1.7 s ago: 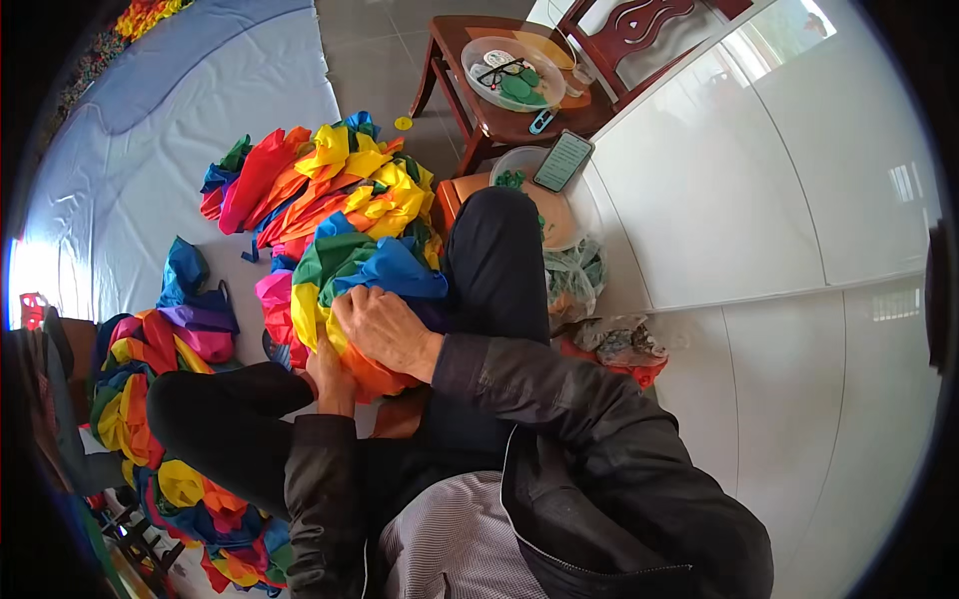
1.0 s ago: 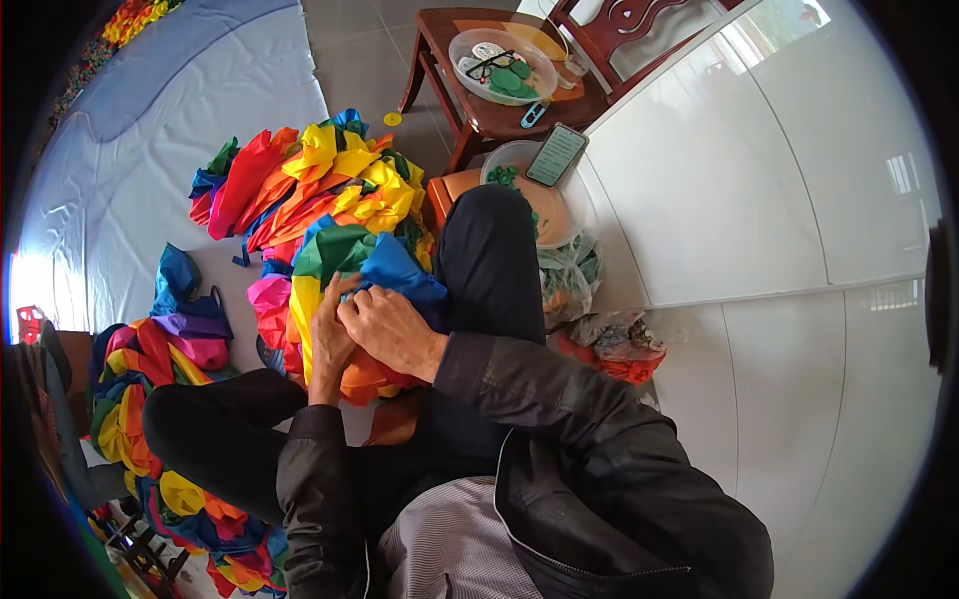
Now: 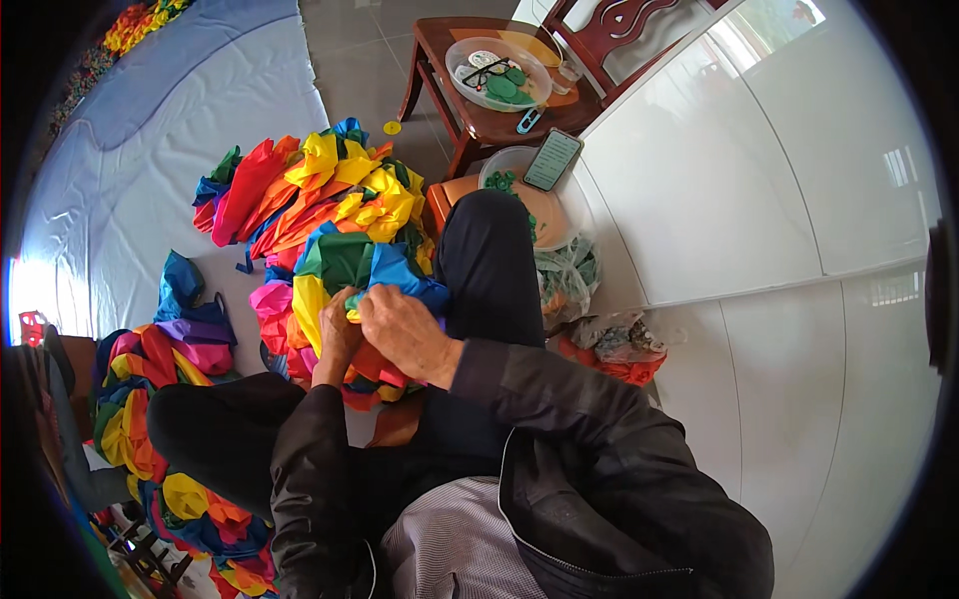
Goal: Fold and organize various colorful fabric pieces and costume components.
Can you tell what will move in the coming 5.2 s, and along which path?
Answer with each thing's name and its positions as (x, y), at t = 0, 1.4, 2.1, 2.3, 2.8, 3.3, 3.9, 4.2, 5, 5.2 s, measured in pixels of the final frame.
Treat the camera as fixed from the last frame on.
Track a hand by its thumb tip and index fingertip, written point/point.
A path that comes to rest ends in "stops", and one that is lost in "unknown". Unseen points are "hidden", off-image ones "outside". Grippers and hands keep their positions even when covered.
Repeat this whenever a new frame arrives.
rainbow fabric canopy: (357, 304) (327, 380) stops
left hand: (366, 307)/(358, 292) (351, 405)/(351, 378) (341, 399)/(339, 374) (343, 400)/(343, 378) (343, 405)/(341, 381) (348, 408)/(343, 380) (342, 398)/(338, 377) stops
right hand: (371, 319)/(370, 308) (404, 396)/(422, 381) (398, 392)/(419, 376) (404, 393)/(421, 379) (398, 400)/(418, 383) (391, 401)/(422, 384) (388, 377)/(413, 405) (388, 386)/(412, 374) (389, 376)/(412, 400) (386, 375)/(410, 394)

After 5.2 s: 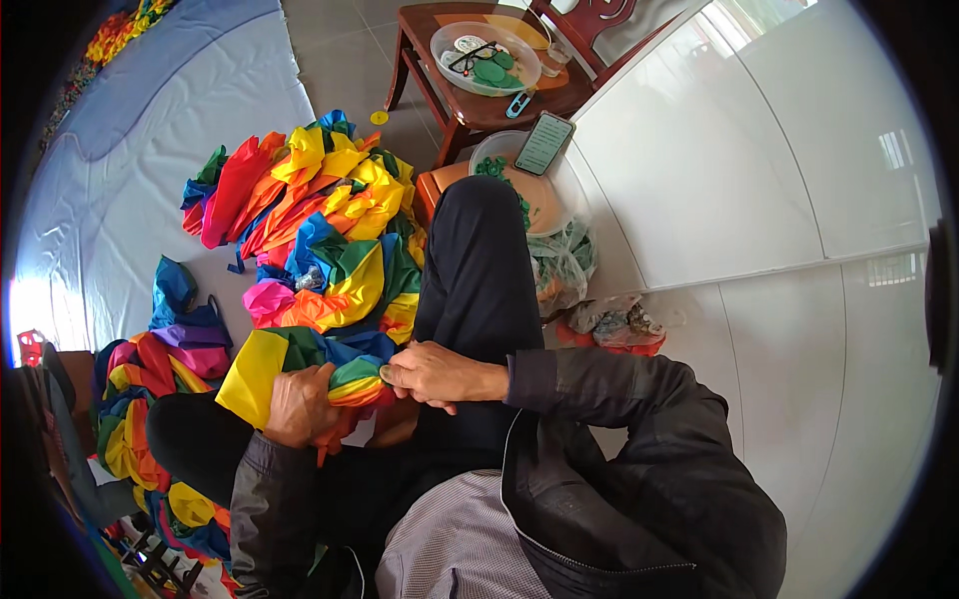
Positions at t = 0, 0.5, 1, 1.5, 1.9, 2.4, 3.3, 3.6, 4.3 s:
left hand: (340, 395)/(331, 377) (354, 409)/(340, 371) (348, 401)/(333, 373) (340, 387)/(324, 361) (347, 399)/(333, 365) (345, 399)/(332, 368) (348, 402)/(334, 369) (343, 396)/(333, 368) (346, 392)/(331, 365)
right hand: (382, 372)/(407, 389) (377, 381)/(398, 367) (381, 371)/(393, 364) (374, 358)/(390, 351) (374, 371)/(392, 352) (372, 369)/(393, 363) (376, 372)/(395, 360) (374, 371)/(395, 362) (376, 362)/(401, 356)

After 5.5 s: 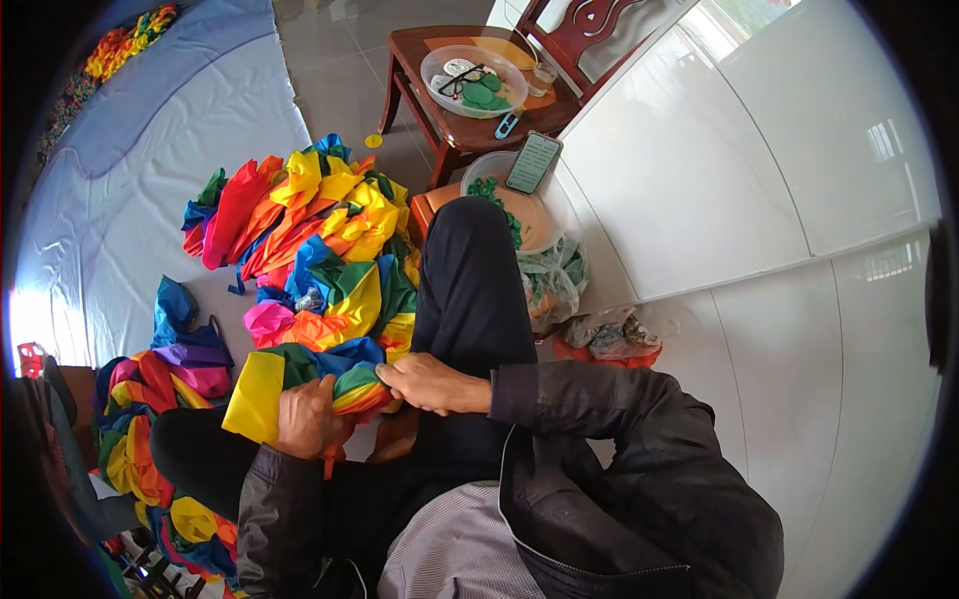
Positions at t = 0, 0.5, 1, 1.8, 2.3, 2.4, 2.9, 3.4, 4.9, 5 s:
left hand: (340, 410)/(333, 387) (353, 420)/(336, 390) (340, 413)/(332, 388) (349, 418)/(335, 386) (342, 407)/(331, 389) (342, 407)/(331, 387) (348, 417)/(333, 386) (340, 411)/(332, 387) (336, 391)/(317, 365) (335, 386)/(312, 359)
right hand: (379, 375)/(399, 388) (377, 389)/(395, 374) (374, 377)/(395, 388) (376, 388)/(397, 379) (377, 382)/(399, 394) (374, 380)/(395, 380) (370, 379)/(390, 375) (374, 379)/(385, 375) (362, 350)/(380, 362) (357, 346)/(372, 341)

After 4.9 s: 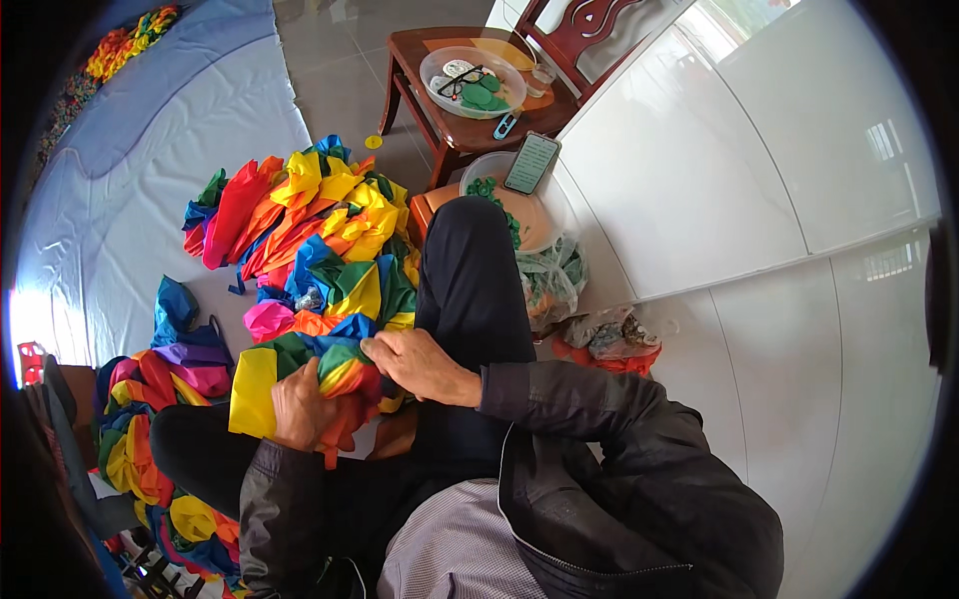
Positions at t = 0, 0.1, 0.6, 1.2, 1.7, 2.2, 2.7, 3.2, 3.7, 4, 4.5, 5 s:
rainbow fabric canopy: (325, 382) (324, 379) (325, 389) (326, 360) (334, 358) (84, 322) (244, 504) (128, 481) (129, 458) stops
rainbow fabric canopy: (325, 299) (325, 299) (325, 299) (325, 299) (325, 299) (325, 299) (325, 299) (325, 299) (325, 299) (318, 305) (321, 298) (322, 277)
left hand: (337, 389)/(318, 363) (335, 384)/(313, 357) (352, 379)/(330, 355) (351, 387)/(295, 343) (341, 379)/(308, 358) (93, 362)/(69, 379) (237, 455)/(226, 448) (110, 480)/(89, 479) (242, 298)/(239, 290) (321, 309)/(323, 303) (314, 311)/(311, 297) (293, 302)/(288, 285)
right hand: (363, 347)/(380, 360) (358, 344)/(373, 339) (324, 379)/(329, 331) (325, 323)/(336, 280) (333, 315)/(335, 274) (436, 224)/(438, 213) (453, 215)/(452, 208) (442, 216)/(441, 208) (439, 216)/(441, 209) (445, 218)/(446, 212) (429, 230)/(431, 226) (431, 230)/(433, 226)

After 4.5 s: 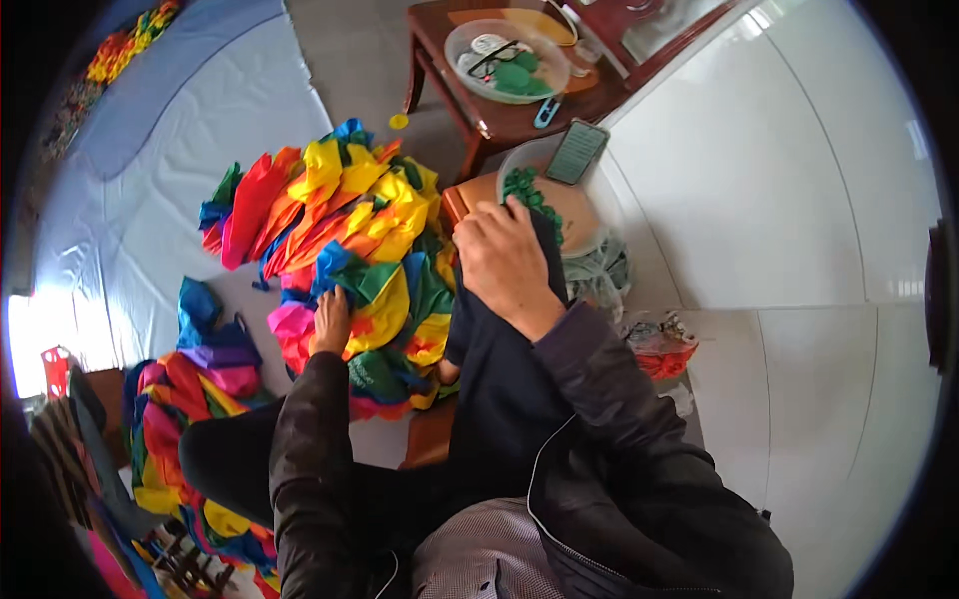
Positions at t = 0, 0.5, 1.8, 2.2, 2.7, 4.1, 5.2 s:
rainbow fabric canopy: (348, 304) (342, 284) (332, 278) (330, 301) (336, 323) (376, 275) (339, 324)
left hand: (342, 306)/(339, 292) (319, 300)/(313, 284) (351, 325)/(333, 318) (358, 333)/(338, 325) (370, 342)/(358, 324) (302, 343)/(316, 330) (374, 353)/(370, 330)
right hand: (464, 240)/(466, 235) (466, 239)/(468, 236) (379, 318)/(366, 302) (365, 346)/(347, 328) (336, 372)/(337, 334) (430, 231)/(411, 225) (353, 332)/(348, 304)

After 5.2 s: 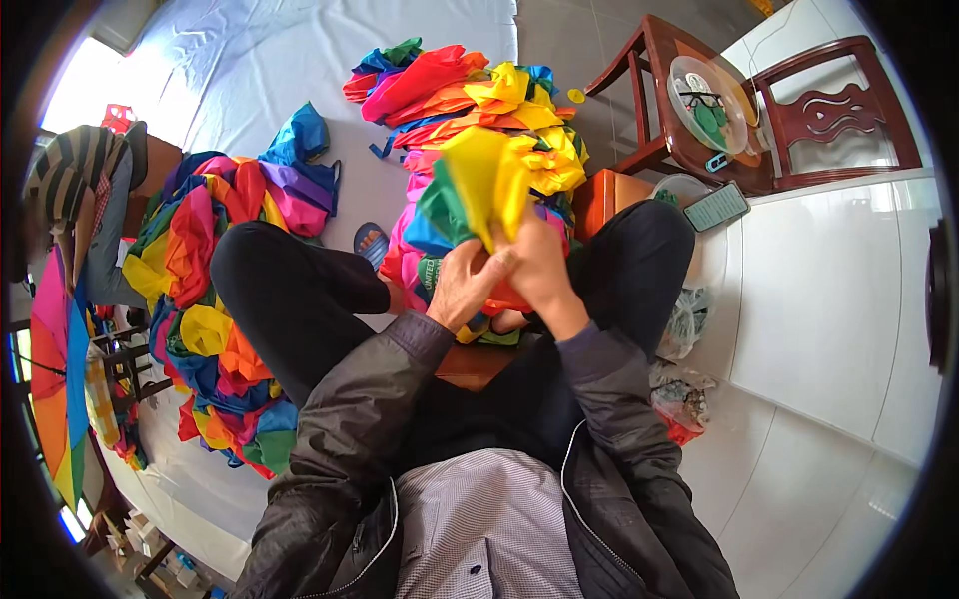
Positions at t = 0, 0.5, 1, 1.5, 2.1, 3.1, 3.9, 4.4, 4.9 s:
rainbow fabric canopy: (479, 210) (472, 245) (465, 247) (467, 248) (481, 251) (477, 246) (472, 250) (472, 252) (476, 260)
left hand: (501, 252)/(500, 233) (459, 223)/(469, 219) (463, 224)/(469, 217) (454, 215)/(462, 210) (487, 254)/(477, 229) (485, 248)/(482, 237) (493, 245)/(497, 239) (495, 243)/(497, 238) (481, 245)/(487, 242)
right hand: (492, 223)/(498, 200) (457, 309)/(460, 273) (533, 240)/(531, 218) (507, 276)/(509, 263) (523, 219)/(525, 219) (572, 185)/(580, 183) (520, 221)/(523, 230) (525, 212)/(530, 226) (532, 215)/(536, 223)

